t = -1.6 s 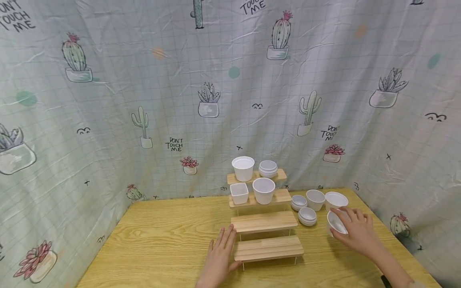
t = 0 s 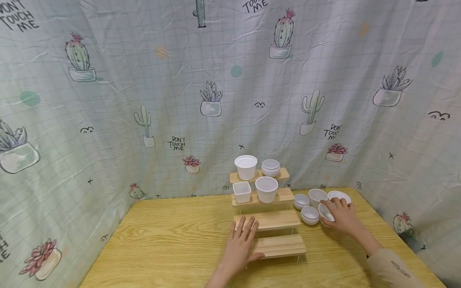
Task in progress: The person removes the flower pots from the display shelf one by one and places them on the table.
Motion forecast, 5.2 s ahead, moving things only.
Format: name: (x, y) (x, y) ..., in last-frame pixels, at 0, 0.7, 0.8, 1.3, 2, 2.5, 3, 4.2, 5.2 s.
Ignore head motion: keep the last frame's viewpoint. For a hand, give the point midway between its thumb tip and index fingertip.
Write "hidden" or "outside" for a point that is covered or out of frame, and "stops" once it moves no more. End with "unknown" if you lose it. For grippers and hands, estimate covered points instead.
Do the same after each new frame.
right hand: (321, 211) (320, 210) (320, 210) (321, 211) (317, 209) (305, 206) (291, 204) (263, 192) (254, 189)

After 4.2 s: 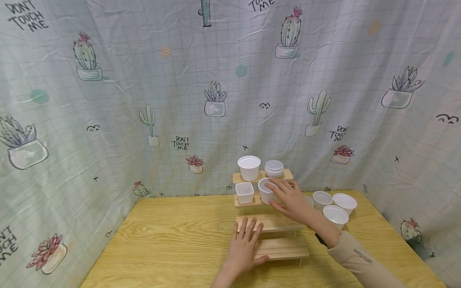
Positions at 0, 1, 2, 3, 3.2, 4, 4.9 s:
white round tapered pot: (267, 191) (265, 191) (269, 192) (285, 200) (291, 201) (311, 214) (335, 220)
right hand: (266, 193) (257, 191) (261, 194) (274, 200) (280, 202) (300, 215) (324, 221)

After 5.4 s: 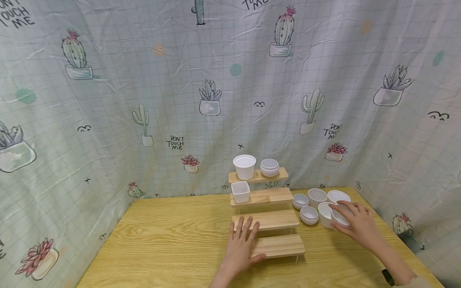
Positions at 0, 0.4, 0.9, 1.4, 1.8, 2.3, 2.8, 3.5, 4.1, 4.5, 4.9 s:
white round tapered pot: (341, 217) (347, 216) (354, 214) (354, 216) (353, 220) (352, 220) (349, 218) (355, 219) stops
right hand: (330, 217) (337, 215) (344, 211) (345, 212) (344, 216) (344, 217) (342, 215) (343, 213) (325, 207) (310, 205) (293, 203)

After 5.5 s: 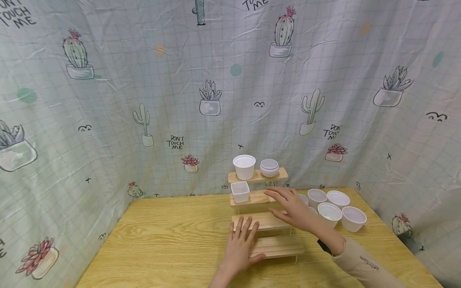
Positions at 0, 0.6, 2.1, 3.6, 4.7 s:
white square pot: (241, 191) (241, 191) (238, 193) (288, 214) (317, 231)
right hand: (265, 201) (249, 196) (233, 197) (281, 219) (307, 233)

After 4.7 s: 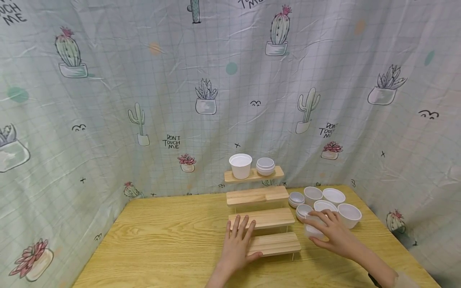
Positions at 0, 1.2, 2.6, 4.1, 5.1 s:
right hand: (303, 230) (306, 232) (305, 233) (278, 192) (266, 171)

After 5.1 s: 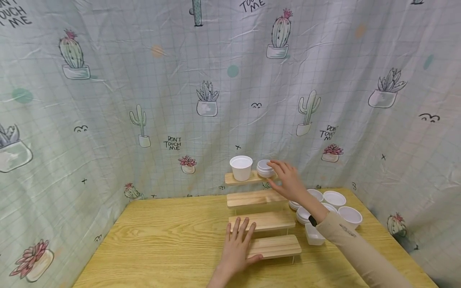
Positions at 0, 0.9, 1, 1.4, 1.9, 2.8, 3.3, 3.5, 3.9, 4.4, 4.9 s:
small white ribbed round pot: (265, 169) (263, 168) (263, 168) (263, 169) (264, 170) (273, 177) (284, 185) (292, 191) (304, 206) (317, 215) (329, 223)
right hand: (266, 172) (256, 167) (256, 167) (255, 169) (257, 170) (265, 178) (276, 186) (282, 193) (295, 205) (306, 215) (321, 224)

